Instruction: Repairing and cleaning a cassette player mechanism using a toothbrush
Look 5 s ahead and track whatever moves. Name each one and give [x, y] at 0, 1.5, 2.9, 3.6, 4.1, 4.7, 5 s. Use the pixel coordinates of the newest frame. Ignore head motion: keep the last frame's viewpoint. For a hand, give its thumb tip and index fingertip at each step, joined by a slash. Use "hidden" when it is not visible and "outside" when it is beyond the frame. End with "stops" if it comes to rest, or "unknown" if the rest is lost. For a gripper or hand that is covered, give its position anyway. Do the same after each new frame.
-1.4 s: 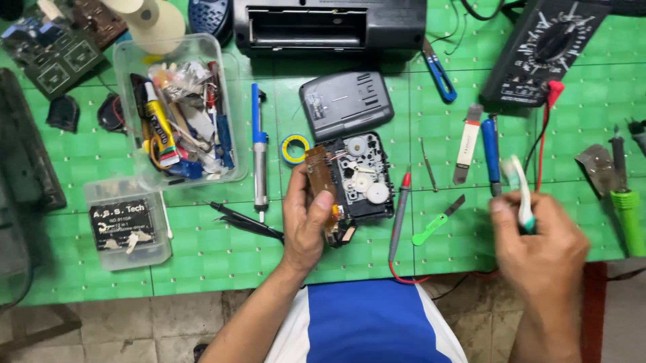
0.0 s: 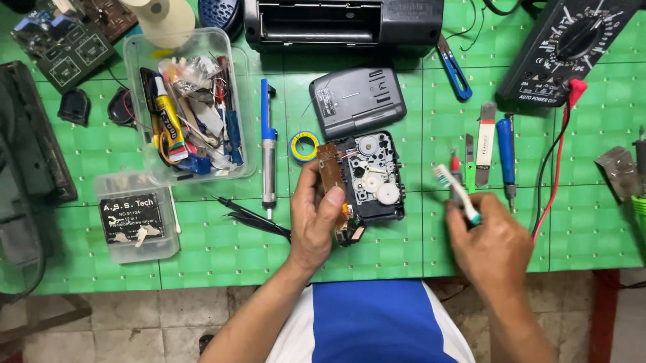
cream and teal toothbrush: [468, 207] [437, 159] [430, 158] [451, 169] [453, 187] [421, 188] [420, 195]
left hand: [337, 192]/[336, 157] [358, 193]/[345, 163] stops
right hand: [454, 205]/[469, 204] [438, 162]/[441, 161] [440, 156]/[438, 160] [458, 169]/[462, 171] [457, 199]/[459, 186] [426, 199]/[426, 190] [429, 202]/[427, 195]

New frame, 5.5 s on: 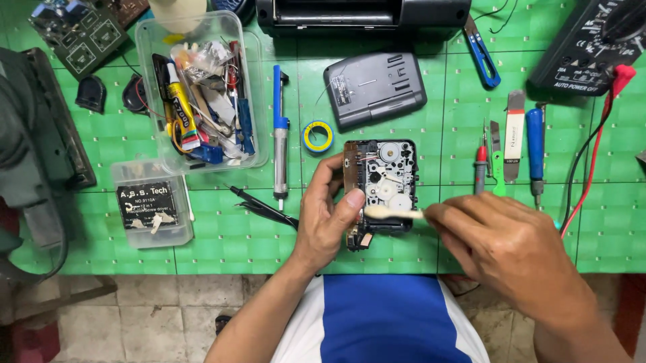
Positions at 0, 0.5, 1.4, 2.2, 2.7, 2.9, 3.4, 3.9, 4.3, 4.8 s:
cream and teal toothbrush: [424, 215] [463, 226] [478, 174] [477, 166] [463, 156] [489, 147] [478, 157] [479, 166] [477, 177] [467, 183]
right hand: [439, 222]/[429, 215] [473, 237]/[472, 228] [488, 176]/[488, 176] [488, 166]/[486, 167] [468, 158]/[470, 157] [496, 145]/[501, 148] [482, 159]/[486, 159] [489, 174]/[489, 169] [488, 175]/[484, 177] [478, 186]/[474, 185]

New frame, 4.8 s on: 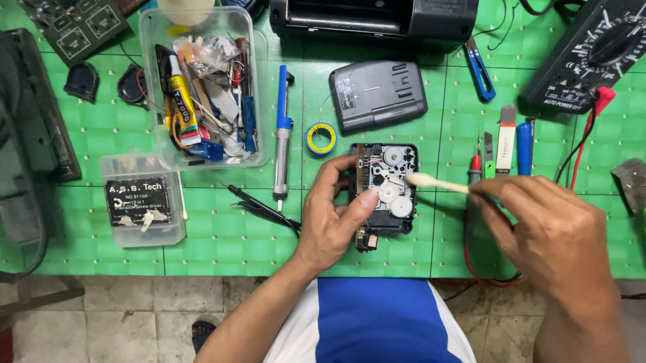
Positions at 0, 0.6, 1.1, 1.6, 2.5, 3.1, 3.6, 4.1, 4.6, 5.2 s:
cream and teal toothbrush: [468, 190] [456, 243] [440, 253] [438, 253] [429, 231] [431, 223] [437, 215] [434, 216] stops
left hand: [371, 197]/[361, 161] [368, 195]/[360, 160] [369, 196]/[362, 161] [369, 196]/[361, 159] [374, 204]/[361, 162] [381, 210]/[364, 166] stops
right hand: [478, 193]/[475, 192] [426, 245]/[423, 211] [417, 240]/[408, 208] [412, 240]/[407, 205] [448, 241]/[426, 217] [449, 242]/[433, 210] [455, 225]/[439, 203] [448, 227]/[447, 226] [443, 224]/[445, 231] [448, 224]/[439, 226]

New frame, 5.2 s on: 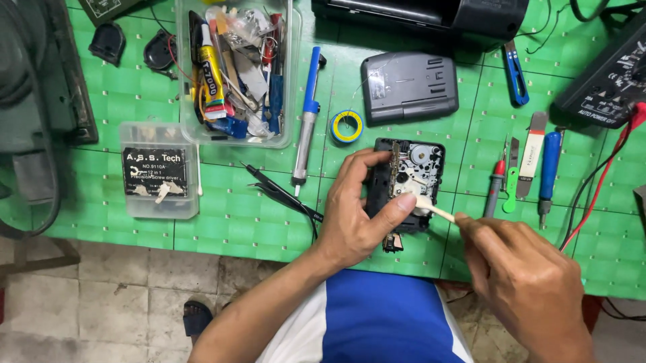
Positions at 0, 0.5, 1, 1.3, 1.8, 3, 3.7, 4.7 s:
cream and teal toothbrush: [452, 218] [453, 215] [451, 216] [455, 235] [446, 244] [444, 247] [462, 213] [495, 167]
right hand: [471, 225]/[462, 226] [473, 225]/[460, 217] [469, 229]/[458, 217] [455, 242]/[452, 228] [441, 232]/[423, 207] [439, 228]/[415, 202] [481, 223]/[468, 204] [505, 176]/[500, 168]

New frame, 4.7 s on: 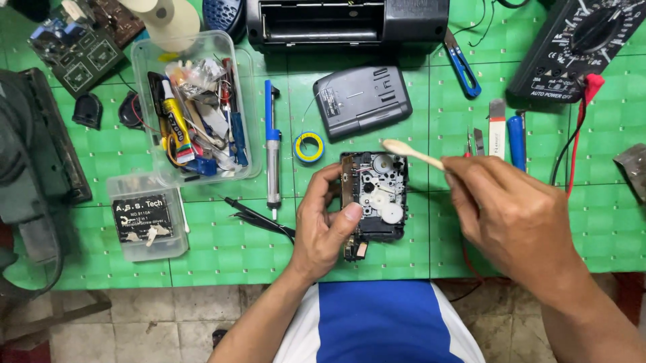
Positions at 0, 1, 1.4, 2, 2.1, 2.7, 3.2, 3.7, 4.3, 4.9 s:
cream and teal toothbrush: [440, 164] [424, 144] [458, 160] [446, 187] [440, 177] [435, 172] [424, 185] [424, 218] [424, 231] [442, 235]
right hand: [451, 172]/[445, 165] [441, 147]/[428, 143] [467, 160]/[463, 157] [456, 187]/[451, 183] [454, 178]/[444, 173] [457, 176]/[442, 171] [441, 190]/[429, 183] [445, 230]/[430, 216] [447, 241]/[429, 227] [462, 247]/[449, 230]

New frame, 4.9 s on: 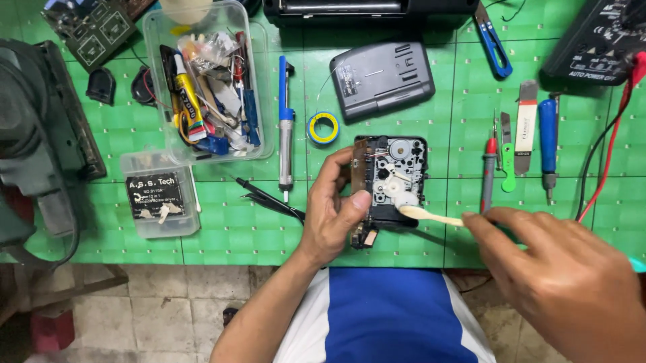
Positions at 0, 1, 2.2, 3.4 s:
cream and teal toothbrush: [461, 223] [445, 231] [453, 186] [453, 186]
opened cassette player with circuit board: [389, 186] [375, 189] [379, 180] [395, 173]
left hand: [363, 195]/[362, 152] [322, 193]/[343, 163] [334, 197]/[349, 158] [354, 214]/[333, 177]
right hand: [483, 237]/[470, 218] [458, 239]/[452, 220] [425, 215]/[438, 186] [442, 161]/[441, 135]

